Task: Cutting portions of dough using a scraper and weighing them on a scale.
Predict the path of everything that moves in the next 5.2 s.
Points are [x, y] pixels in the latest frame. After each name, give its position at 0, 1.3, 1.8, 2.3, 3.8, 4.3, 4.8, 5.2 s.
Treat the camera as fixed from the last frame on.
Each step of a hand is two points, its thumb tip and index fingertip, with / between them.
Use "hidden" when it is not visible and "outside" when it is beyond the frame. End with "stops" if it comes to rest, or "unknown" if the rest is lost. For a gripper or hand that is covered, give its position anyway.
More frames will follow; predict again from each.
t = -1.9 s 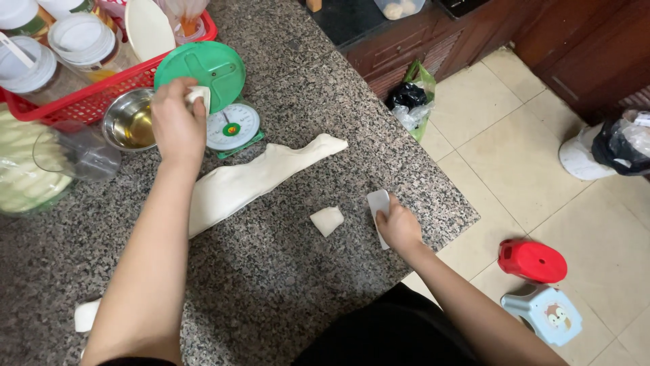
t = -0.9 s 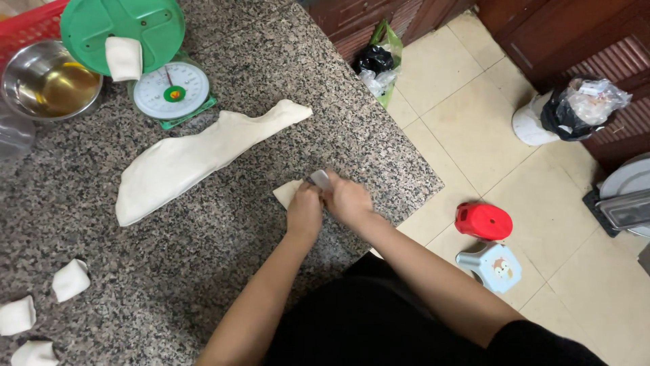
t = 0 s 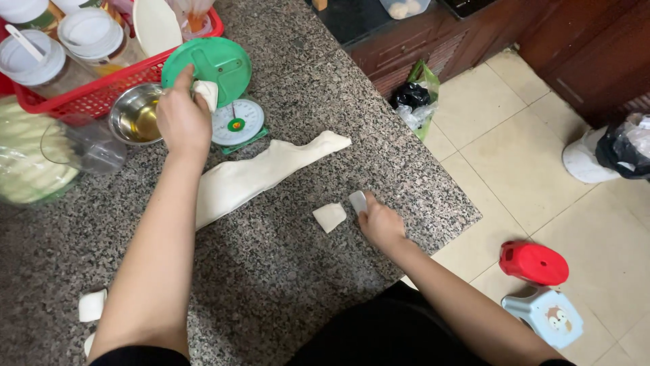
white plastic dough scraper: [359, 203] [362, 212] [366, 215] [368, 212] [324, 194] [326, 198] [355, 207] [382, 209]
rectangular dough piece: [205, 95] [249, 187] outside [158, 305] [150, 323] stops
tapered dough piece: [329, 217] [329, 217] [329, 217] [329, 217] [261, 147] [216, 94] [223, 89] [223, 89]
left hand: [195, 99]/[189, 69] [245, 186]/[221, 177] outside [164, 295]/[139, 303] [276, 156]/[240, 132] [230, 110]/[179, 70] [332, 215]/[329, 194] [338, 209]/[348, 192]
right hand: [370, 214]/[370, 191] [360, 217]/[371, 202] [363, 220]/[373, 204] [367, 217]/[377, 199] [338, 206]/[329, 190] [338, 209]/[334, 194] [356, 203]/[362, 188] [381, 209]/[393, 196]

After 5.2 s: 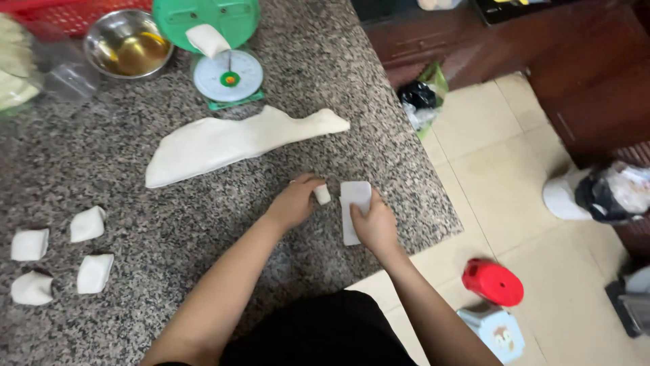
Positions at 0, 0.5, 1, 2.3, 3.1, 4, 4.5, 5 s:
white plastic dough scraper: [354, 207] [379, 205] [364, 207] [358, 208] [289, 223] [345, 202] [388, 205] [358, 190]
tapered dough piece: [207, 40] [207, 40] [207, 40] [210, 53] [74, 349] [17, 364] [33, 352] [33, 352]
small dough scrap: [322, 193] [313, 195] [311, 204] [311, 204] [311, 204] [311, 204] [286, 216] [261, 227]
left hand: [310, 199]/[324, 183] [343, 211]/[345, 204] [213, 43]/[202, 34] [219, 49]/[196, 56] [61, 350]/[46, 359] [65, 318]/[5, 323] [328, 204]/[339, 188] [265, 231]/[261, 223]
right hand: [353, 207]/[368, 196] [378, 204]/[395, 190] [366, 206]/[382, 190] [357, 207]/[370, 195] [279, 223]/[294, 206] [343, 203]/[357, 188] [386, 199]/[403, 192] [360, 188]/[371, 183]

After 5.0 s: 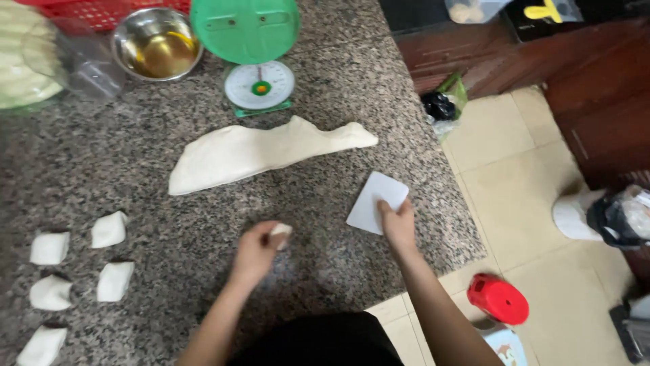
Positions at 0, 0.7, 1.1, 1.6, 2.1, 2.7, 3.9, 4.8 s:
white plastic dough scraper: [377, 201] [200, 157] [185, 162] [183, 174] [190, 186] [237, 142] [239, 175] [280, 152]
small dough scrap: [280, 233] hidden hidden [187, 241] stops
long dough strip: [269, 151] [269, 151] [269, 151] [269, 151] [269, 151] [260, 162] [257, 178] [256, 174]
left hand: [282, 237]/[278, 228] [191, 214]/[176, 207] [189, 178]/[167, 182] [209, 183]/[177, 185] [209, 187]/[184, 184] [240, 195]/[217, 165] [263, 206]/[250, 179] [289, 178]/[285, 151]
right hand: [380, 199]/[390, 195] [196, 166]/[183, 147] [183, 163]/[167, 158] [178, 172]/[166, 167] [199, 179]/[174, 180] [216, 146]/[207, 145] [242, 171]/[227, 178] [282, 145]/[266, 149]

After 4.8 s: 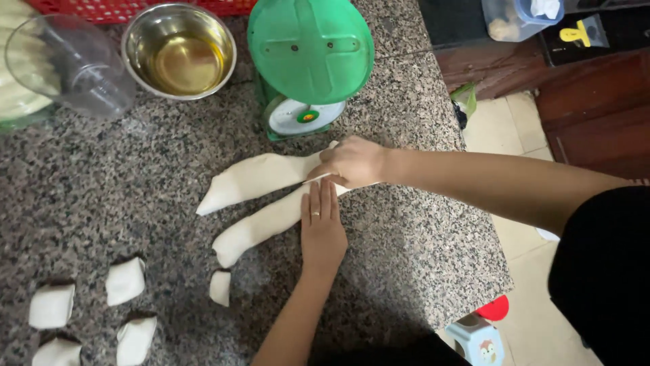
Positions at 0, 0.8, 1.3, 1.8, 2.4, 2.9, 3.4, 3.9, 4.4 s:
white plastic dough scraper: [319, 179] [367, 168] [361, 161] [361, 188] [415, 88] stops
small dough scrap: [220, 288] [220, 288] [220, 288] [220, 288] [234, 280] [179, 224] [150, 220] stops
long dough strip: [297, 206] [313, 210] [324, 199] [318, 207] [318, 207] [316, 207] [333, 206] [405, 273] [367, 287]
left hand: [334, 213]/[332, 184] [356, 234]/[360, 208] [362, 205]/[369, 174] [356, 250]/[364, 220] [245, 292]/[228, 281] [186, 234]/[160, 207] [267, 251]/[239, 218] [252, 353]/[267, 297] [256, 347]/[242, 299]
right hand: [328, 177]/[310, 179] [382, 177]/[359, 177] [370, 158]/[359, 162] [369, 178]/[348, 185] [386, 158]/[387, 139] [393, 195]/[395, 159] [403, 202]/[402, 179] [528, 233]/[508, 197] [453, 195]/[446, 178]

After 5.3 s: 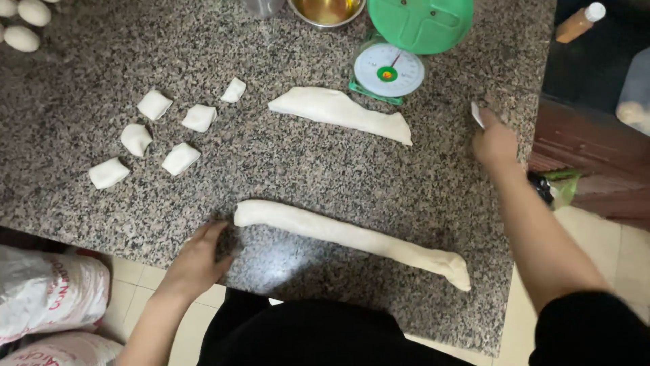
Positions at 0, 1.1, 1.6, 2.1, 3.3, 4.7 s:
white plastic dough scraper: [477, 115] [263, 202] [273, 187] [382, 235] [397, 253] [366, 168]
small dough scrap: [234, 90] [234, 90] [234, 90] [234, 90] hidden [356, 177]
square dough piece: hidden [276, 222] [271, 217] [391, 42] [406, 36] [407, 44]
left hand: [230, 260]/[226, 224] [259, 236]/[270, 206] [258, 228]/[267, 199] [384, 60]/[404, 2] [399, 47]/[421, 12] [354, 186]/[352, 175]
right hand: [484, 132]/[485, 111] [259, 216]/[281, 200] [269, 207]/[288, 195] [384, 229]/[409, 225] [399, 246]/[415, 241] [367, 181]/[372, 166]

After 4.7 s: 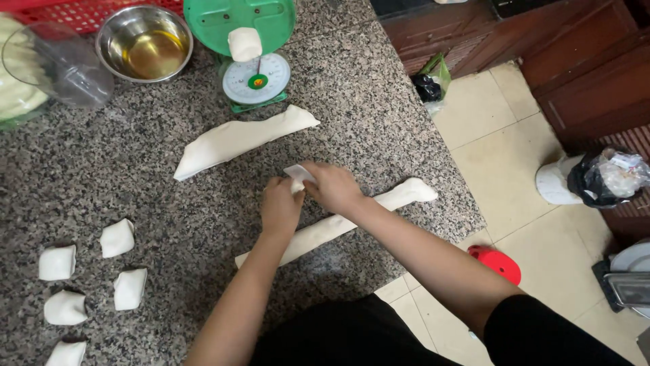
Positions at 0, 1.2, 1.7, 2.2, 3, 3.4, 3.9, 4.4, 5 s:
white plastic dough scraper: [299, 174] [351, 156] [352, 155] [353, 155] [352, 158] [355, 160] [355, 157] [277, 264] [262, 246]
square dough piece: [245, 44] [245, 44] [245, 44] [245, 44] [284, 133] [156, 346] [139, 333] [134, 345] [134, 345]
left hand: [300, 194]/[291, 185] [275, 59]/[271, 37] [253, 43]/[243, 21] [247, 29]/[256, 16] [297, 146]/[266, 118] [131, 340]/[139, 350] [145, 314]/[121, 332] [277, 283]/[260, 244] [265, 268]/[263, 251]
right hand: [307, 183]/[301, 167] [355, 169]/[358, 158] [361, 167]/[361, 150] [362, 167]/[362, 151] [352, 168]/[359, 163] [352, 167]/[362, 157] [355, 165]/[363, 155] [269, 264]/[283, 238] [265, 259]/[266, 239]

